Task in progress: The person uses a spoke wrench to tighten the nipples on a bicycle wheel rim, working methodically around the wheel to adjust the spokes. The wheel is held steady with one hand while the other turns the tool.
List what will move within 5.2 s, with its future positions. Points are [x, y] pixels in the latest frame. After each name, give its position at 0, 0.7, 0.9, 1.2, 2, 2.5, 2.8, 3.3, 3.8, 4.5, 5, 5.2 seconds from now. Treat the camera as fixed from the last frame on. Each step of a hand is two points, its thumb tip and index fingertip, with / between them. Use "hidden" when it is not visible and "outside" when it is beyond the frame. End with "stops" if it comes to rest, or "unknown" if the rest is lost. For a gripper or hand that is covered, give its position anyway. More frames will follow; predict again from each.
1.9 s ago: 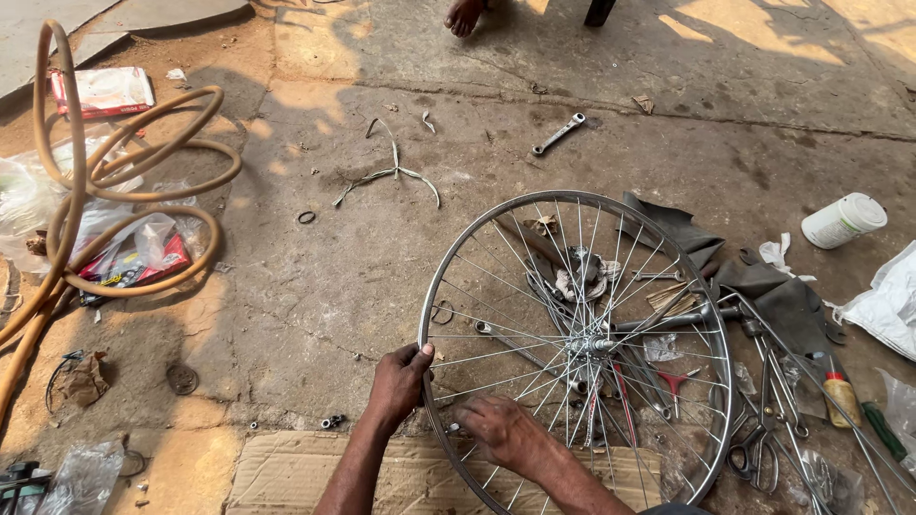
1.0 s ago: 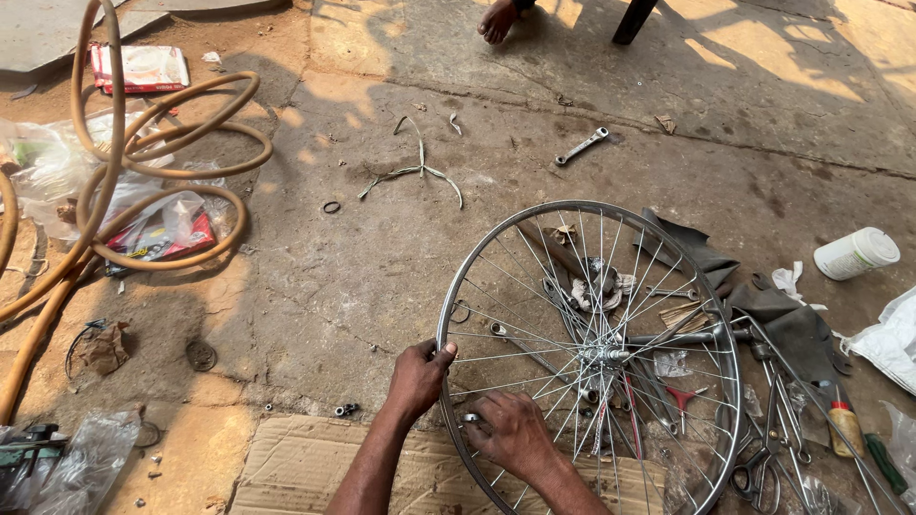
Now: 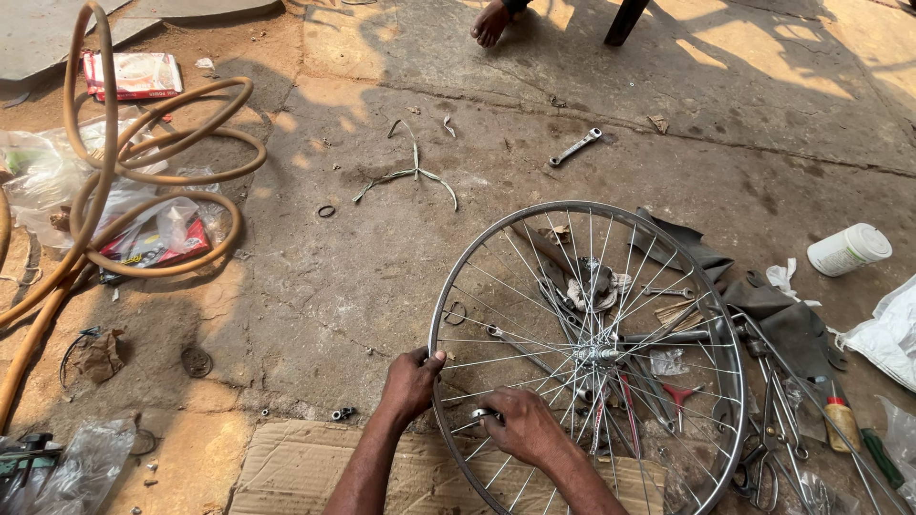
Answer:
silver spoked bicycle wheel: [591, 355] [588, 355] [589, 356] [589, 356] [588, 357] [591, 356] [592, 356] [591, 357] [590, 358] [590, 358] [577, 349] [575, 339]
small metal spoke wrench: [481, 413] [454, 431] [453, 424] [455, 423] [462, 418] [448, 401] [454, 404] [449, 401] [452, 400] [456, 398] [456, 388] [459, 385]
left hand: [443, 352]/[439, 363] [436, 351]/[433, 363] [430, 346]/[431, 360] [428, 345]/[430, 358] [420, 348]/[425, 363] [431, 343]/[435, 362] [434, 342]/[437, 365] [436, 345]/[436, 365] [437, 347]/[436, 368] [436, 349]/[423, 350] [430, 403]/[422, 401] [420, 381]/[410, 377]
right hand: [487, 421]/[486, 413] [455, 439]/[461, 422] [468, 431]/[463, 421] [469, 416]/[464, 427] [477, 416]/[463, 415] [452, 407]/[452, 395] [468, 407]/[459, 389] [457, 418]/[456, 400] [460, 414]/[453, 397] [473, 405]/[460, 401] [469, 396]/[463, 389] [468, 386]/[456, 378]

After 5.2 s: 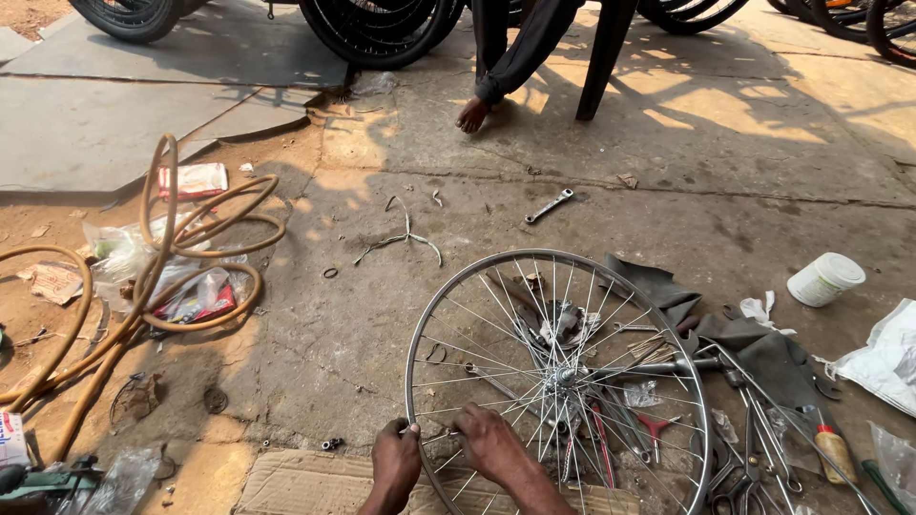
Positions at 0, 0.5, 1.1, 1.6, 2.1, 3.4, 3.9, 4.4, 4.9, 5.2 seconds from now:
silver spoked bicycle wheel: [564, 381] [573, 389] [576, 399] stops
small metal spoke wrench: [454, 429] [434, 417] [439, 423] [444, 427] hidden [446, 424] [457, 444] [445, 452] stops
left hand: [415, 425]/[409, 423] [418, 398]/[421, 404] [420, 405]/[426, 413] [420, 398]/[429, 412] [422, 398]/[432, 412] [422, 396]/[424, 405] [421, 393]/[432, 416] [429, 396]/[433, 412] [431, 397]/[435, 409] [430, 397]/[428, 402]
right hand: [462, 430]/[451, 423] [443, 420]/[440, 416] [444, 420]/[440, 420] [445, 436]/[449, 427] [451, 423]/[446, 423] [461, 424]/[459, 425] [479, 445]/[459, 437] [452, 456]/[448, 442] stops

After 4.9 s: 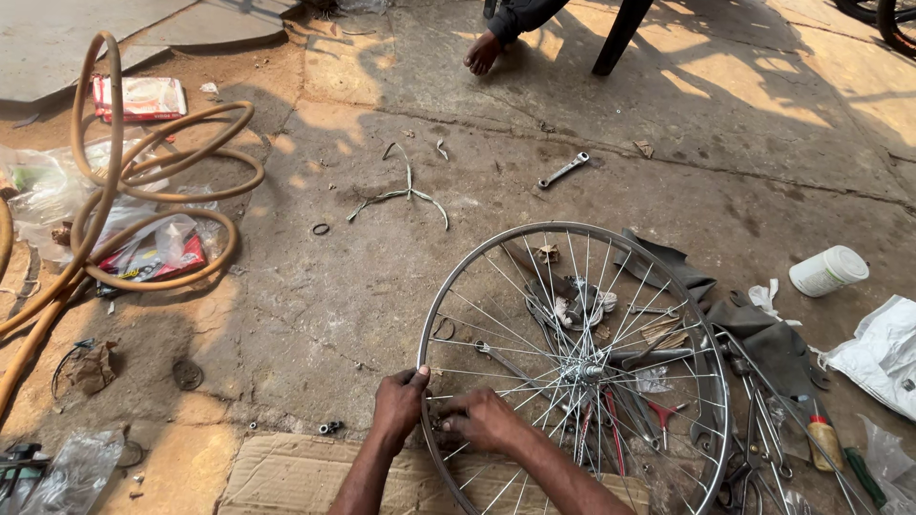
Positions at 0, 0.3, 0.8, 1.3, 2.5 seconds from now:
small metal spoke wrench: [442, 423] [439, 416] [441, 378] [438, 380] [457, 385]
right hand: [448, 433]/[448, 421] [442, 434]/[444, 418] [460, 376]/[443, 376] [443, 386]/[442, 370] [468, 396]/[466, 388]

